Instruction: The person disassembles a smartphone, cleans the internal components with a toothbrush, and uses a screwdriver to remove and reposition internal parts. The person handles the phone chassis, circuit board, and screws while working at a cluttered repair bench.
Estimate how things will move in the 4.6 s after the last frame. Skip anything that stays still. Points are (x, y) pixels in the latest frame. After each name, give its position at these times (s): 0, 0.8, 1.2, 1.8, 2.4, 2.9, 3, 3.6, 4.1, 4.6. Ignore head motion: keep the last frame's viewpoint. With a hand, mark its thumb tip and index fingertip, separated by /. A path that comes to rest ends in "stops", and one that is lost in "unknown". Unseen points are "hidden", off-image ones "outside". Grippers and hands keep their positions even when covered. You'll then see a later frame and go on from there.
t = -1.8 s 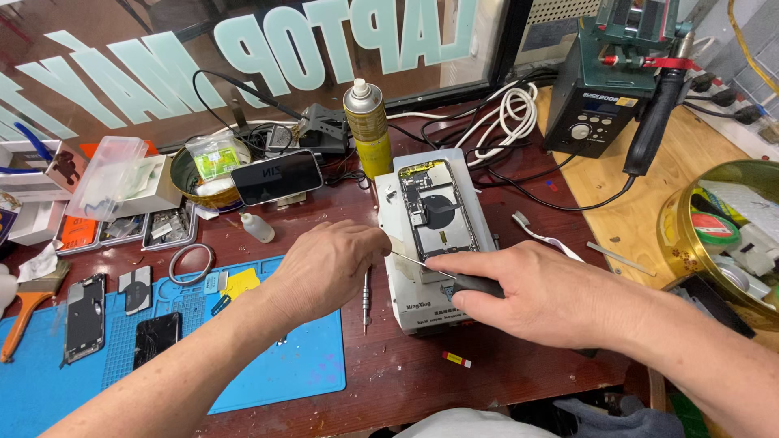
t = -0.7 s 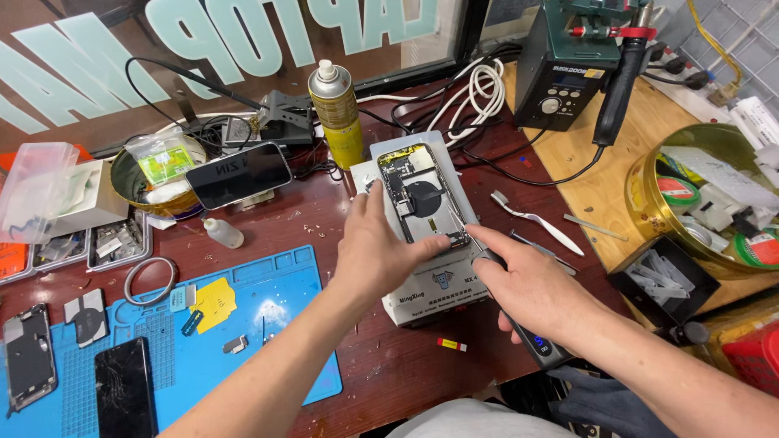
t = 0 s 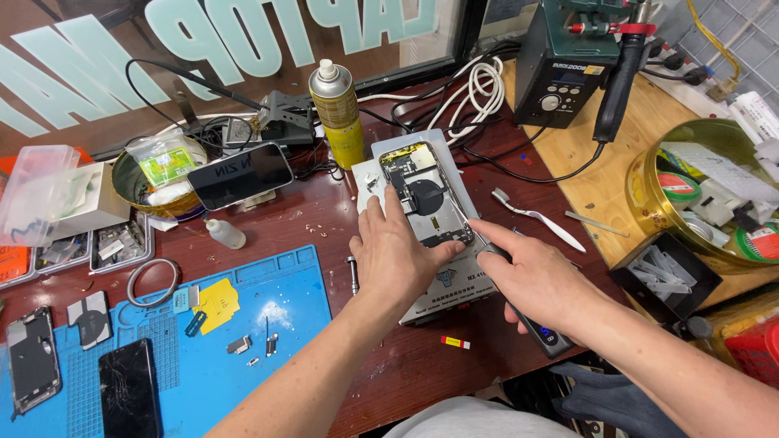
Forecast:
black electric screwdriver tool: (519, 299) (526, 298) (508, 290) (500, 288) (502, 286) (504, 286) (516, 278) (537, 264) (492, 278) (446, 308)
left hand: (463, 253)/(385, 187) (464, 252)/(385, 186) (464, 252)/(386, 185) (460, 251)/(386, 188) (461, 253)/(386, 189) (461, 254)/(386, 191) (462, 255)/(384, 186) (375, 236)/(397, 222) (329, 283)/(353, 260) (267, 241)/(283, 240)
right hand: (477, 259)/(470, 224) (482, 258)/(473, 224) (474, 241)/(468, 209) (467, 241)/(459, 212) (469, 241)/(460, 213) (472, 241)/(463, 213) (480, 235)/(466, 200) (485, 266)/(435, 230) (437, 286)/(388, 256) (414, 310)/(376, 274)

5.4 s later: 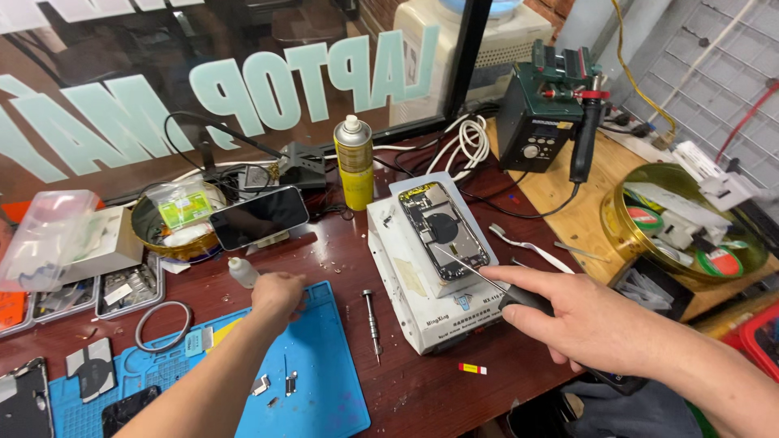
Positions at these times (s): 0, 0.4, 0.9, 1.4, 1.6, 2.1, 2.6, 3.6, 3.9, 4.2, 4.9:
black electric screwdriver tool: (567, 332) (576, 347) (551, 328) (546, 319) (547, 320) (536, 325) (545, 320) (546, 308) (547, 307) (516, 295) (482, 298)
left hand: (305, 279)/(304, 288) (305, 267)/(306, 273) (461, 275)/(392, 219) (472, 278)/(411, 222) (470, 277)/(411, 223) (472, 273)/(414, 224) (466, 269)/(419, 211) (319, 277)/(324, 269) (399, 286)/(398, 261) (384, 282)/(395, 268) (293, 286)/(301, 292)
right hand: (503, 317)/(480, 276) (522, 315)/(509, 280) (510, 291)/(500, 263) (509, 289)/(493, 261) (508, 289)/(492, 260) (499, 294)/(483, 265) (510, 290)/(488, 256) (518, 317)/(481, 280) (511, 314)/(469, 280) (487, 305)/(445, 276) (429, 311)/(397, 275)

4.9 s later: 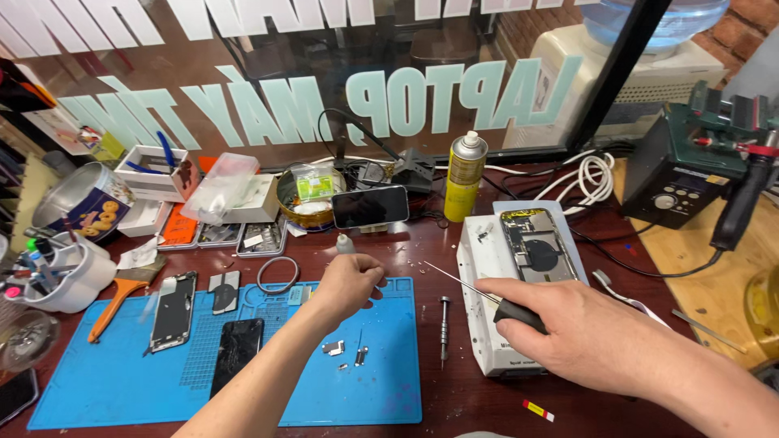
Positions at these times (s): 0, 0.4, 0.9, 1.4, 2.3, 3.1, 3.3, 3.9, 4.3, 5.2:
opened smartphone chassis: (539, 253) (539, 253) (539, 253) (539, 253) (543, 263) (584, 251) (581, 241) (753, 135) (602, 192) (585, 197)
black electric screwdriver tool: (566, 337) (626, 344) (714, 414) (677, 429) (655, 382) stops
white toothbrush: (637, 305) (637, 305) (637, 305) (637, 305) (637, 305) (637, 305) (637, 305) (683, 283) (741, 214) (707, 233)
left hand: (383, 271)/(388, 278) (383, 267)/(386, 278) (398, 267)/(396, 277) (459, 278)/(443, 257) (520, 283)/(515, 281) (541, 193)/(616, 226) (548, 196)/(607, 215) (763, 179)/(741, 102) (576, 146)/(643, 163) (543, 149)/(621, 160)
right hand: (507, 329)/(482, 286) (564, 311)/(553, 270) (700, 342)/(692, 329) (640, 381)/(660, 377) (575, 277)/(579, 278) (619, 275)/(609, 281) (665, 288)/(651, 286) (685, 299)/(678, 292) (738, 250)/(715, 232) (697, 254)/(684, 242)

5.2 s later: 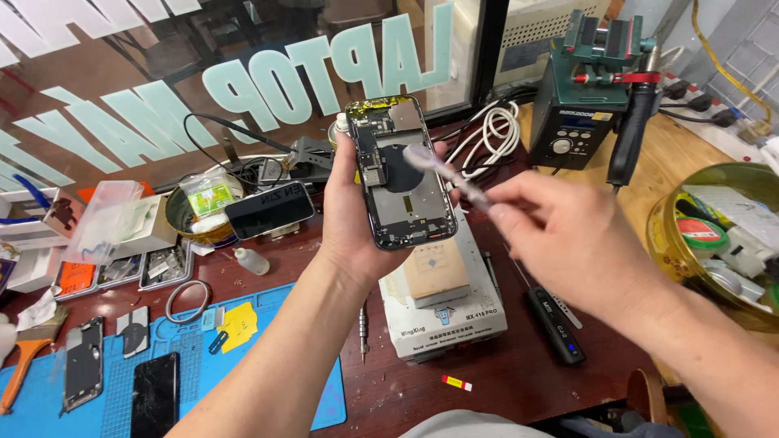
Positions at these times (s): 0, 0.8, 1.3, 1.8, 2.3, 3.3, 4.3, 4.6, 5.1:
opened smartphone chassis: (400, 172) (402, 175) (404, 179) (400, 182) (398, 176) (404, 162) (415, 185) (418, 187) (408, 173)
white toothbrush: (477, 197) (468, 183) (457, 186) (483, 170) (508, 155) (550, 162) (530, 133) (510, 150) (495, 174)
left hand: (333, 131)/(419, 127) (336, 130)/(429, 138) (341, 135)/(428, 150) (337, 138)/(422, 149) (341, 133)/(415, 143) (340, 115)/(433, 123) (357, 136)/(444, 143) (360, 135)/(449, 143) (350, 130)/(434, 140)
right hand: (491, 215)/(485, 204) (492, 200)/(483, 192) (477, 192)/(472, 185) (498, 185)/(495, 174) (520, 174)/(520, 166) (574, 168)/(563, 168) (547, 152)/(541, 147) (540, 152)/(535, 149) (520, 186)/(512, 185)

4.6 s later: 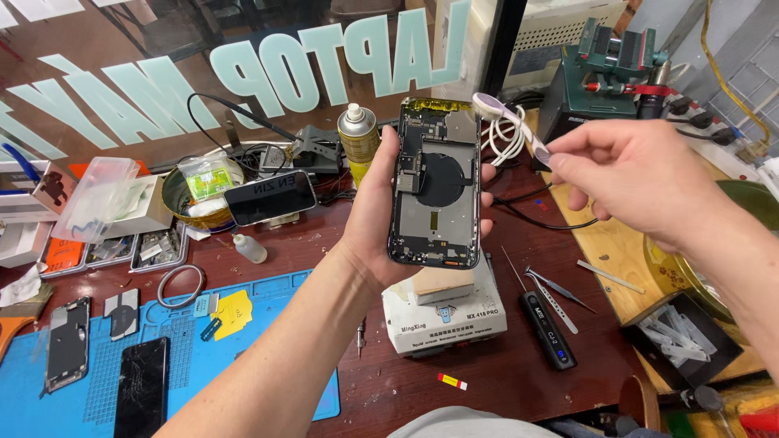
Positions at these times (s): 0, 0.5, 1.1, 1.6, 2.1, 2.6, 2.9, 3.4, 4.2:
opened smartphone chassis: (437, 181) (427, 167) (403, 136) (391, 121) (395, 119) (391, 124) (391, 124) (402, 133) (405, 147)
white toothbrush: (540, 150) (524, 173) (529, 224) (478, 277) (460, 232) (458, 253) (454, 244) (463, 232) (457, 241)
left hand: (386, 124)/(476, 138) (374, 118)/(459, 134) (341, 93)/(432, 94) (322, 79)/(424, 79) (326, 88)/(418, 75) (324, 96)/(409, 79) (324, 95)/(417, 81) (333, 101)/(426, 90) (361, 120)/(434, 108)
right hand: (564, 155)/(559, 152) (542, 188)/(533, 186) (547, 249)/(533, 239) (499, 283)/(483, 274) (473, 251)/(463, 243) (480, 269)/(464, 257) (471, 256)/(459, 246) (481, 248)/(465, 243) (479, 251)/(443, 222)

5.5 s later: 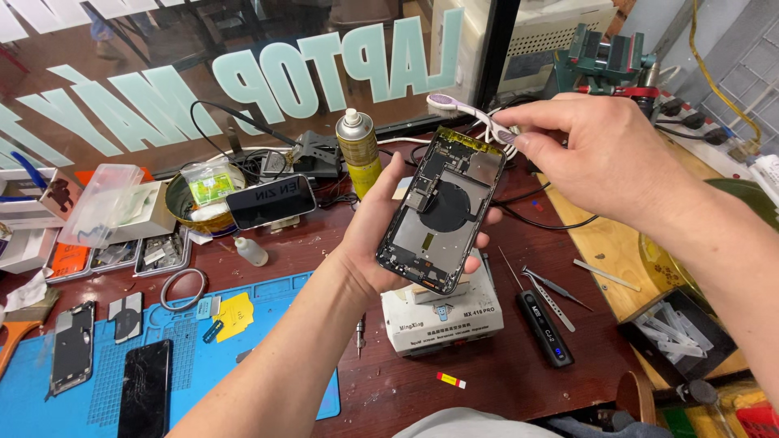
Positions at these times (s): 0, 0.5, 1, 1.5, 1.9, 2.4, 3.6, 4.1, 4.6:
opened smartphone chassis: (442, 209) (436, 217) (375, 213) (421, 226) (427, 231) stops
white toothbrush: (505, 133) (532, 119) (582, 263) stops
left hand: (399, 147)/(483, 174) (397, 163)/(475, 185) (336, 191)/(367, 189) (392, 198)/(410, 206) (398, 223)/(407, 216) (440, 293)/(393, 229) (433, 283)/(399, 232) (437, 285)/(398, 231) (440, 287)/(400, 234)
right hand: (523, 141)/(504, 118) (546, 137)/(535, 116) (585, 267)/(589, 263) (468, 227)/(460, 228) (467, 239)/(464, 225) (468, 277)/(459, 232) (454, 278)/(447, 259) (456, 278)/(448, 261) (458, 280)/(453, 264)

